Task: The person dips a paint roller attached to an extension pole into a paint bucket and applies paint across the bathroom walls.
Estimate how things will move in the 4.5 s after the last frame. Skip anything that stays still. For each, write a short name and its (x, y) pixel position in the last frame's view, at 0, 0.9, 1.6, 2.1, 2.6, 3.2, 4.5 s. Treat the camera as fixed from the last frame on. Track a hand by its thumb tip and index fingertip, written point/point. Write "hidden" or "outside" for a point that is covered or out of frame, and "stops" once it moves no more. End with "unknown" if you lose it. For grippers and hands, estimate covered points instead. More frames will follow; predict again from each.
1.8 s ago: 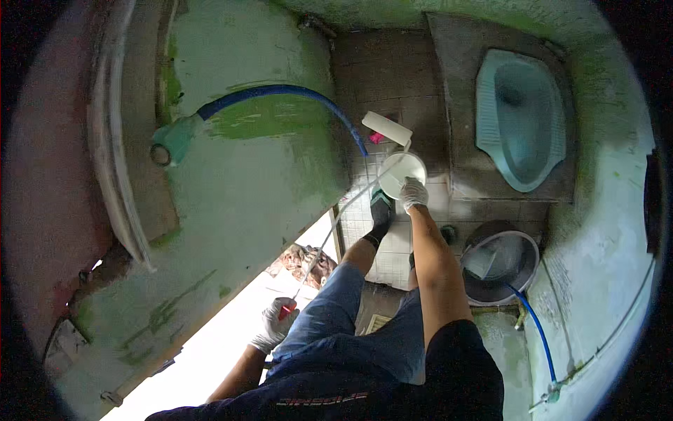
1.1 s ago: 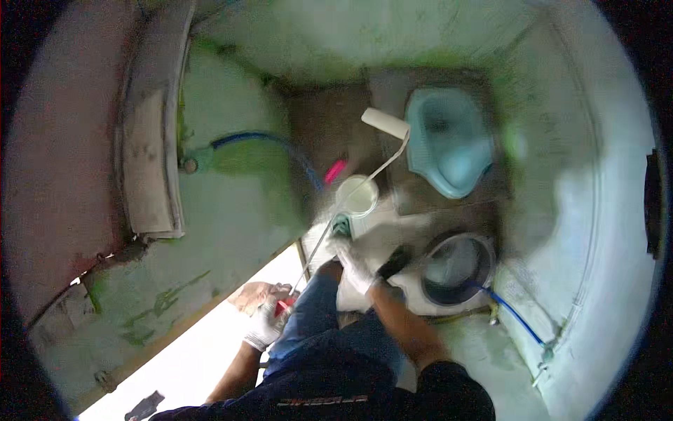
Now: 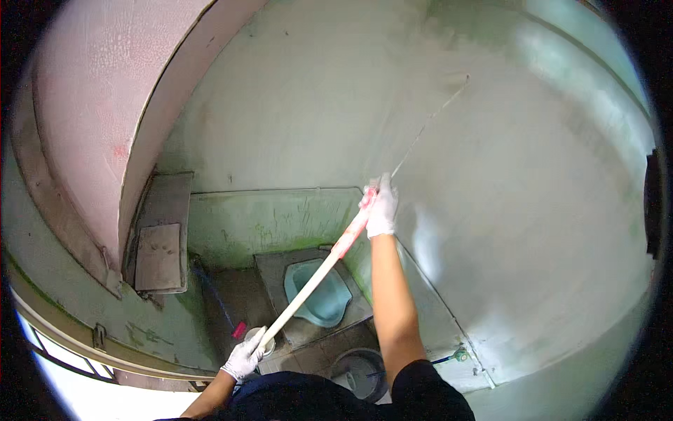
paint roller on wooden extension pole with red grip: (351, 232) (359, 214) (368, 163) (358, 138) (350, 169) (353, 143) (355, 180)
left hand: (265, 349)/(262, 331) (281, 337)/(282, 319) (283, 293)/(286, 271) (286, 264)/(285, 242) (266, 287)/(266, 267) (265, 263)/(267, 248) (257, 301)/(259, 280)
right hand: (386, 173)/(374, 183) (396, 167)/(387, 170) (339, 389)/(340, 385) (319, 357)/(320, 357) (327, 389)/(327, 391) (307, 371)/(307, 369) (308, 222)/(300, 231)

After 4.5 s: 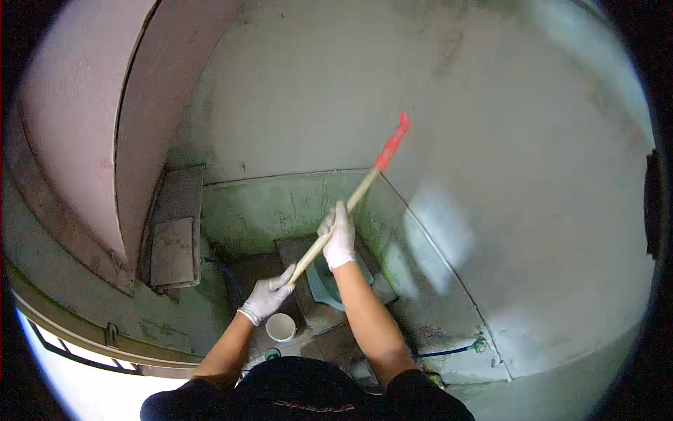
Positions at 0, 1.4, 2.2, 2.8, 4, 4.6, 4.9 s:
paint roller on wooden extension pole with red grip: (386, 157) (392, 126) (405, 122) (386, 162) (377, 200) (387, 171) (383, 166)
left hand: (294, 287)/(295, 266) (291, 262)/(291, 243) (295, 260)/(295, 239) (279, 287)/(282, 268) (300, 324)/(302, 308) (320, 308)/(321, 287) (321, 304)/(321, 285)
right hand: (342, 202)/(335, 213) (345, 169)/(343, 183) (349, 160)/(355, 181) (352, 188)/(348, 204) (349, 225)/(350, 243) (364, 196)/(365, 214) (360, 194)/(362, 209)

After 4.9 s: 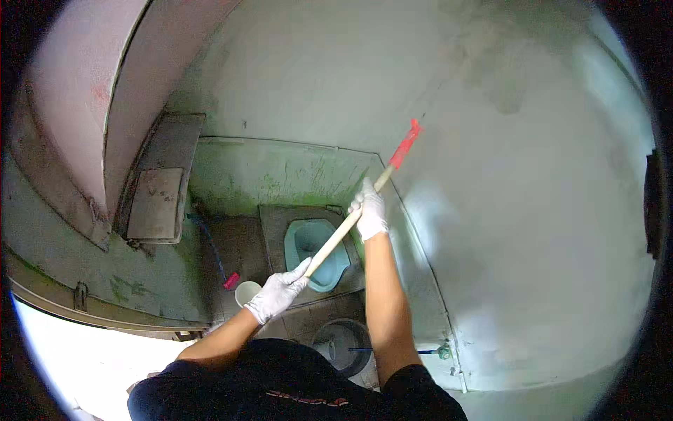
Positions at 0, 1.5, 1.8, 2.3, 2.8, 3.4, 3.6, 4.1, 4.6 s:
paint roller on wooden extension pole with red grip: (399, 158) (391, 211) (392, 227) (415, 205) (402, 197) (424, 142) (415, 163) (416, 156) (384, 208)
left hand: (307, 283)/(310, 264) (258, 289)/(263, 274) (262, 307)/(270, 294) (288, 289)/(295, 275) (277, 279)/(282, 266) (279, 246)/(286, 226) (275, 261)/(282, 243) (286, 243)/(292, 222) (265, 270)/(270, 257)
right hand: (367, 179)/(366, 194) (339, 220)/(333, 235) (370, 227)/(365, 241) (401, 199)/(393, 216) (382, 194)/(376, 213) (451, 111)/(444, 118) (438, 127)/(433, 141) (440, 122)/(433, 132) (366, 203)/(360, 210)

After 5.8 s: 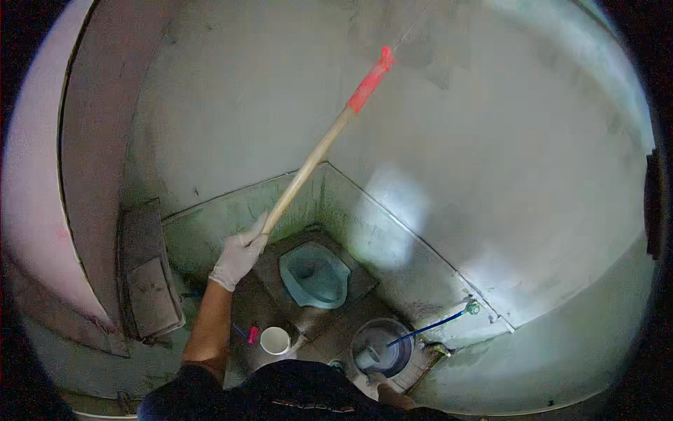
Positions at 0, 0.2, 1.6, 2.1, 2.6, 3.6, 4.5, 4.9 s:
paint roller on wooden extension pole with red grip: (361, 98) (358, 102) (377, 81) (338, 212) (329, 181) (332, 223) (379, 160) (362, 210)
left hand: (266, 241)/(265, 219) (278, 247)/(276, 224) (283, 227)/(279, 205) (271, 313)/(270, 298) (268, 288)/(267, 271) (274, 331)/(271, 317) (286, 308)/(287, 290) (273, 326)/(274, 311)
right hand: (350, 351)/(355, 348) (346, 321)/(344, 321) (354, 86)/(354, 97) (314, 216)/(315, 227) (316, 187)/(316, 192) (314, 233)/(315, 231) (372, 151)/(375, 161) (349, 199)/(353, 208)

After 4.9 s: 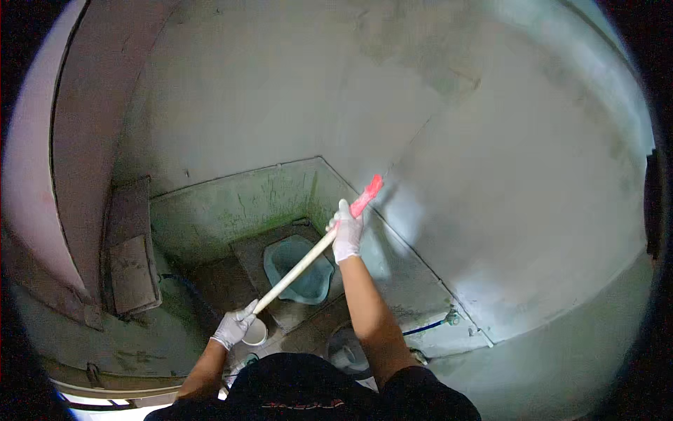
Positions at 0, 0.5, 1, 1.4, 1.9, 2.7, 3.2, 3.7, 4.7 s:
paint roller on wooden extension pole with red grip: (355, 209) (410, 101) (357, 211) (395, 164) (399, 186) (391, 170) (361, 177) (352, 206) (430, 198)
left hand: (254, 315)/(256, 300) (251, 269)/(253, 244) (246, 312)/(251, 299) (262, 295)/(266, 276) (277, 315)/(279, 299) (281, 311)/(282, 293) (260, 311)/(261, 295) (269, 321)/(270, 308) (309, 319)/(312, 304)
right hand: (344, 197)/(347, 207) (393, 96)/(394, 103) (343, 203)/(345, 211) (383, 154)/(383, 165) (384, 182)/(384, 190) (375, 164)/(377, 172) (347, 174)/(348, 181) (344, 197)/(345, 202) (417, 185)/(418, 193)

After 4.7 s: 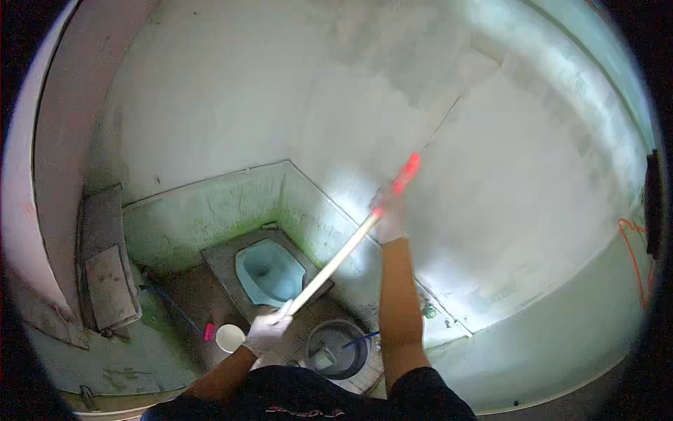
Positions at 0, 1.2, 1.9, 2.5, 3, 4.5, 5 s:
paint roller on wooden extension pole with red grip: (391, 195) (383, 197) (372, 212) (357, 257) (376, 229) (229, 353) (214, 398)
left hand: (285, 320)/(286, 306) (285, 331)/(284, 313) (273, 329)/(274, 314) (262, 357)/(265, 345) (278, 340)/(280, 332) (214, 416)/(205, 405) outside
right hand: (379, 184)/(379, 191) (377, 191)/(377, 196) (366, 209)/(365, 213) (345, 249)/(347, 254) (366, 220)/(368, 228) (244, 351)/(245, 350) (341, 390)/(343, 387)

